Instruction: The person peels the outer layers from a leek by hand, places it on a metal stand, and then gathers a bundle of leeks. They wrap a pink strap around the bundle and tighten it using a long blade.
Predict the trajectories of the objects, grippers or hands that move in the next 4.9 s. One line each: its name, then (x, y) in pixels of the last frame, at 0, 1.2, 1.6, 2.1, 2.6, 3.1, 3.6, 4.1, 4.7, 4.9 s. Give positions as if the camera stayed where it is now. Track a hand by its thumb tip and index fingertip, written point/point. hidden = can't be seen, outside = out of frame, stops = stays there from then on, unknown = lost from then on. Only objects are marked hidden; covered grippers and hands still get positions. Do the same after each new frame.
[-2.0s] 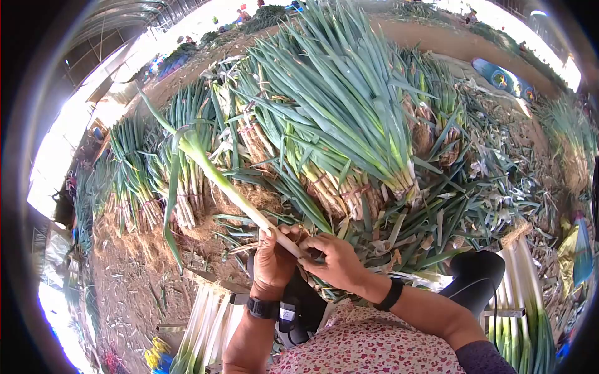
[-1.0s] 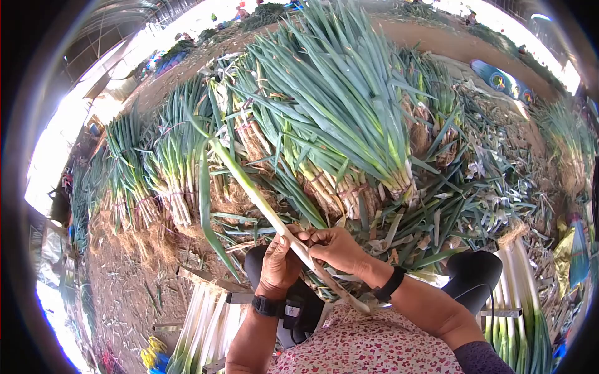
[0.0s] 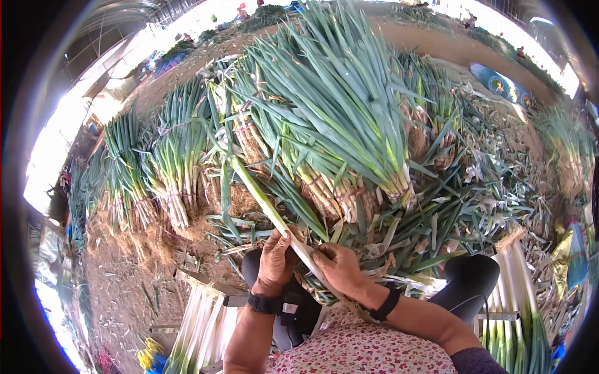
slender leek with a drooping leaf: (266, 206) (262, 211) (261, 210) (206, 214) (262, 204) (285, 203) (346, 202) (449, 190) hidden outside
left hand: (285, 233)/(293, 230) (281, 226)/(278, 228) (279, 218)/(275, 224) (213, 214)/(217, 217) (264, 222)/(282, 219) (292, 225)/(294, 228) (350, 234)/(352, 227) (353, 295)/(355, 288) (353, 220)/(352, 222) (324, 189)/(325, 193)
right hand: (315, 253)/(315, 255) (314, 282)/(320, 275) (320, 280)/(328, 275) (380, 298)/(381, 288) (309, 285)/(310, 283) (321, 269)/(317, 259) (355, 213)/(349, 214) (468, 171)/(465, 169) unknown

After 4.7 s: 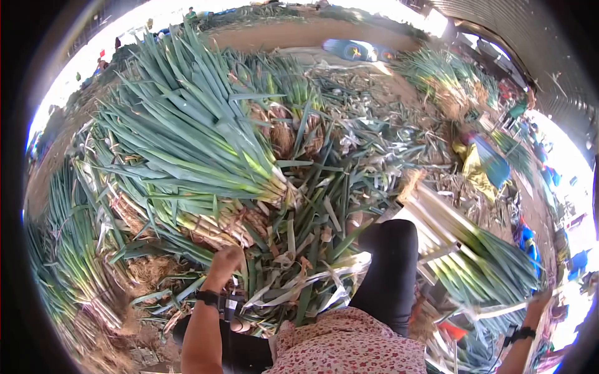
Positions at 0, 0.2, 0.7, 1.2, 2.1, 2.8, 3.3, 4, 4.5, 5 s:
slender leek with a drooping leaf: (524, 305) (495, 307) hidden hidden hidden hidden hidden hidden hidden hidden
thick leek with fanned green leaves: (201, 254) (201, 254) (201, 254) (201, 254) (205, 257) (182, 242) (178, 238) (175, 241) (166, 247) (160, 248)
left hand: (243, 253)/(244, 254) (203, 235)/(206, 238) (159, 233)/(160, 231) (145, 245)/(148, 242) (170, 253)/(178, 235) (161, 238)/(167, 230) (160, 235)/(166, 230) (157, 236)/(160, 229) (149, 238)/(150, 236) (136, 241)/(142, 236)
right hand: (541, 295)/(550, 288) (501, 346)/(505, 342) (439, 228)/(438, 221) (254, 275)/(256, 275) (224, 288)/(219, 285) (197, 266)/(192, 251) (244, 275)/(247, 252) (215, 260)/(209, 263) (264, 308)/(261, 302) (199, 275)/(192, 259)

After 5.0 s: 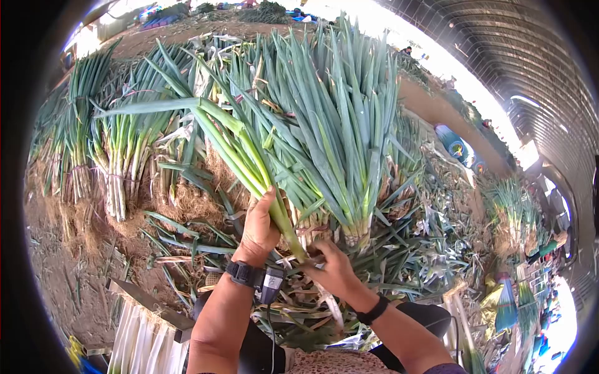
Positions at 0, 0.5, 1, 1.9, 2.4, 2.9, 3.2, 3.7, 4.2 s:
thick leek with fanned green leaves: (280, 213) (282, 215) (273, 216) (312, 207) (305, 216) (283, 210) (247, 194) (246, 200) (260, 183)
left hand: (270, 189)/(275, 188) (267, 192)/(288, 192) (266, 187)/(276, 199) (321, 228)/(329, 225) (311, 216)/(312, 208) (292, 197)/(283, 190) (251, 172)/(252, 178) (248, 180)/(252, 190) (259, 189)/(278, 187)
right hand: (305, 264)/(311, 247) (299, 259)/(306, 250) (306, 294)/(312, 290) (326, 276)/(316, 272) (319, 258)/(324, 245) (337, 264)/(333, 262) (347, 337)/(348, 330) (307, 297)/(310, 283) (315, 278)/(323, 262)

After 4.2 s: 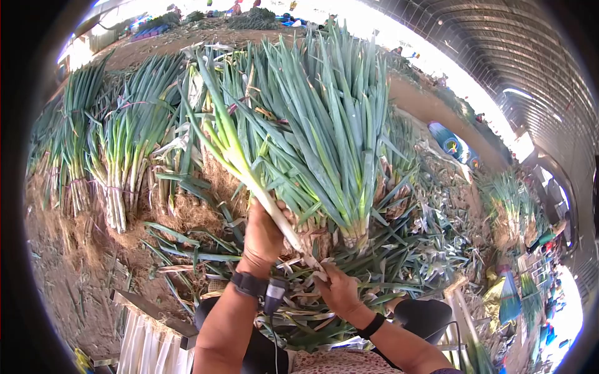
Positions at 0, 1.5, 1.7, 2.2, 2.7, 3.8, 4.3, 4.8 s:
thick leek with fanned green leaves: (257, 190) (295, 214) (287, 218) (272, 212) (290, 216) (250, 196) (242, 191) (198, 199)
left hand: (256, 196)/(275, 193) (291, 212)/(296, 201) (294, 213)/(288, 202) (284, 207)/(282, 201) (305, 223)/(308, 220) (244, 185)/(260, 183) (246, 185)/(258, 187) (199, 184)/(206, 192)
right hand: (315, 280)/(322, 264) (299, 229)/(303, 212) (295, 242)/(302, 234) (366, 276)/(367, 278) (310, 256)/(312, 250) (312, 264)/(299, 255) (340, 285)/(333, 288) (371, 323)/(373, 312)

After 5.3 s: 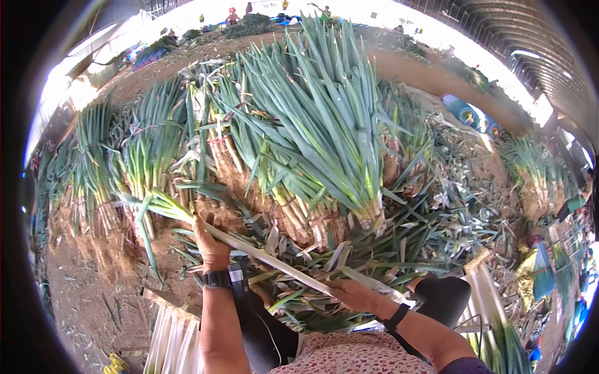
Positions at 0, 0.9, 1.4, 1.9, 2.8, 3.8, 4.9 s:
thick leek with fanned green leaves: (198, 223) (156, 261) (74, 308) outside hidden hidden hidden
leek bundle with loose fanned leaves: (335, 136) (335, 136) (335, 136) (335, 136) (340, 130) (335, 140) (240, 151)
left hand: (195, 214)/(200, 212) (159, 253)/(150, 247) (66, 297)/(70, 299) outside (156, 279)/(158, 279) (350, 189)/(338, 182) (226, 189)/(224, 185)
right hand: (330, 293)/(326, 285) (308, 319)/(305, 319) (335, 309)/(335, 306) (338, 299)/(343, 301) (385, 230)/(387, 226) (379, 168)/(374, 171) (240, 186)/(240, 179)

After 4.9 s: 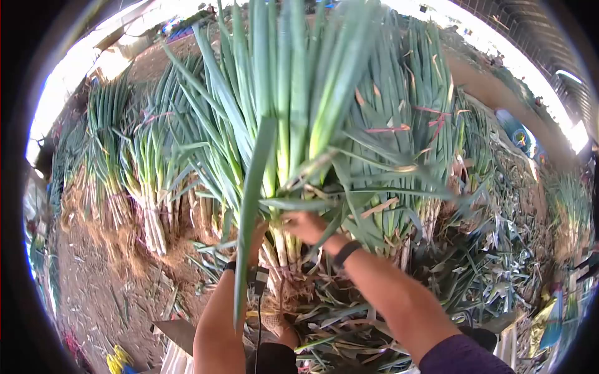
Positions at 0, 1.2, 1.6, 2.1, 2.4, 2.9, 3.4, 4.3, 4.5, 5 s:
leek bundle tied with pink straps: (379, 173) (379, 173) (379, 173) (379, 173) (385, 178) (384, 184) (332, 226) (372, 227) (405, 200) (364, 177)
left hand: (261, 225)/(259, 213) (365, 257)/(360, 243) (413, 261)/(409, 248) (376, 270)/(371, 269) (327, 283)/(319, 271) (417, 155)/(418, 127) (310, 194)/(286, 165) (379, 210)/(370, 183) (394, 184)/(386, 152) (338, 182)/(329, 156)
right hand: (283, 228)/(283, 215) (409, 339)/(405, 332) (416, 340)/(409, 330) (418, 285)/(414, 287) (417, 228)/(414, 222) (387, 273)/(398, 257) (343, 321)/(350, 299) (388, 280)/(383, 281) (410, 269)/(407, 272) (399, 255)/(397, 254)

